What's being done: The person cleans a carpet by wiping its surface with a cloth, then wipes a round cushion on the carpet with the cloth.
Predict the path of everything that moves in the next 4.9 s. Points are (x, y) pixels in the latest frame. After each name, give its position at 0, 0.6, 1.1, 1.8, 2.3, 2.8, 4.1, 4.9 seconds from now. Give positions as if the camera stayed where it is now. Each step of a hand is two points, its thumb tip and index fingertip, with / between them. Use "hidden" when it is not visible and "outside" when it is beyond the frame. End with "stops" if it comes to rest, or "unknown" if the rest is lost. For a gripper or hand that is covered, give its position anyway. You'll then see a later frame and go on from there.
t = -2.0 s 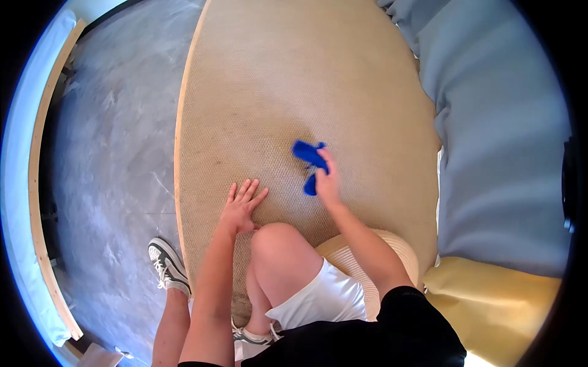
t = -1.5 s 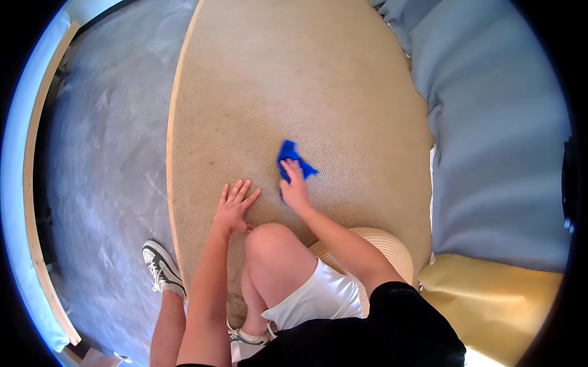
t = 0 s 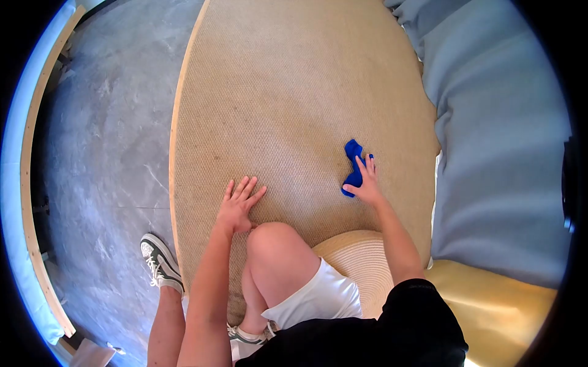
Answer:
blue cleaning cloth: (356, 166) (276, 164) (336, 161) (318, 150) (258, 145) (204, 163) (224, 154) (173, 200)
left hand: (258, 227)/(264, 188) (256, 229)/(263, 188) (257, 227)/(263, 188) (243, 209)/(236, 185) (230, 217)/(223, 196) (228, 218)/(221, 197) stops
right hand: (347, 180)/(357, 157) (280, 175)/(280, 158) (324, 173)/(329, 161) (306, 166)/(314, 149) (258, 153)/(263, 135) (204, 180)/(198, 160) (215, 174)/(220, 154) (176, 207)/(169, 190)

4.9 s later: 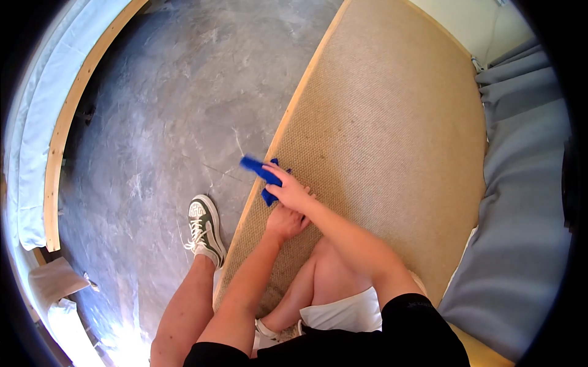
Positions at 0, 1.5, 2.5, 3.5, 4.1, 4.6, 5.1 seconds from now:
blue cleaning cloth: (268, 178) (260, 201) (384, 182) (366, 148) (290, 163) (432, 236) (455, 272)
right hand: (269, 186)/(266, 167) (259, 205)/(252, 190) (380, 183)/(390, 171) (357, 152)/(367, 141) (290, 165)/(291, 147) (434, 235)/(444, 234) (457, 271)/(464, 270)

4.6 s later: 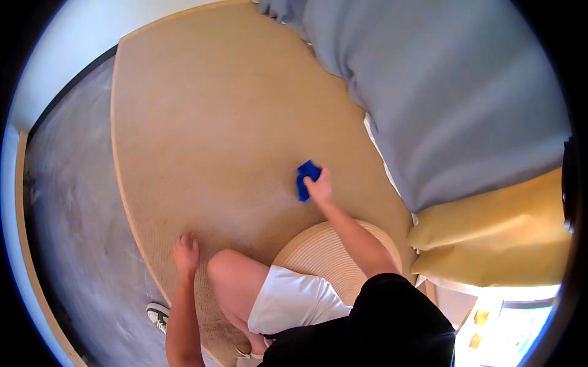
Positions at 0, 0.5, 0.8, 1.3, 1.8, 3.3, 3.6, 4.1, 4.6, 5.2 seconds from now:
blue cleaning cloth: (308, 179) (384, 170) (386, 167) (326, 175) (375, 150) (274, 192) (325, 170) (255, 203) (244, 200) (203, 227)
left hand: (196, 242)/(188, 232) (301, 223)/(294, 199) (296, 228)/(292, 199) unknown
right hand: (306, 178)/(320, 165) (383, 168)/(391, 160) (377, 170)/(384, 161) (333, 183)/(333, 172) (367, 157)/(371, 149) (278, 189)/(280, 181) (317, 177)/(319, 170) (256, 202)/(258, 193) (250, 210)/(247, 196) (208, 234)/(204, 221)

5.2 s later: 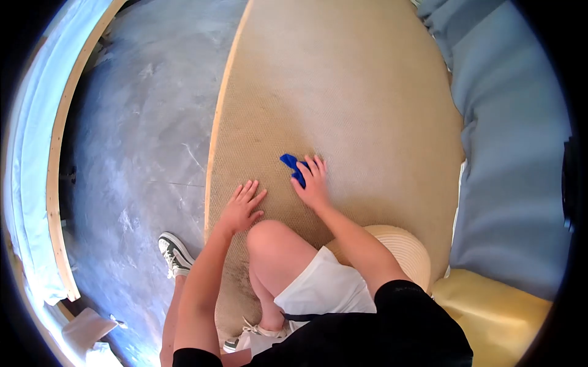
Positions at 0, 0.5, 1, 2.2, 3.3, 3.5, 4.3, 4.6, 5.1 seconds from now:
blue cleaning cloth: (297, 170) (312, 161) (239, 163) (389, 182) (419, 231) (419, 231) (400, 287) (357, 311) (367, 307)
left hand: (262, 214)/(263, 191) (244, 216)/(242, 198) (238, 217)/(230, 202) (239, 213)/(236, 191) (371, 185)/(384, 175) (371, 186)/(385, 175) (371, 183)/(383, 173) (365, 257)/(380, 247) (363, 261)/(378, 252)
right hand: (297, 178)/(301, 164) (309, 174)/(310, 164) (239, 167)/(240, 152) (384, 188)/(398, 179) (404, 236)/(416, 228) (405, 236)/(415, 229) (398, 291)/(398, 298) (346, 306)/(357, 318) (358, 302)/(367, 307)

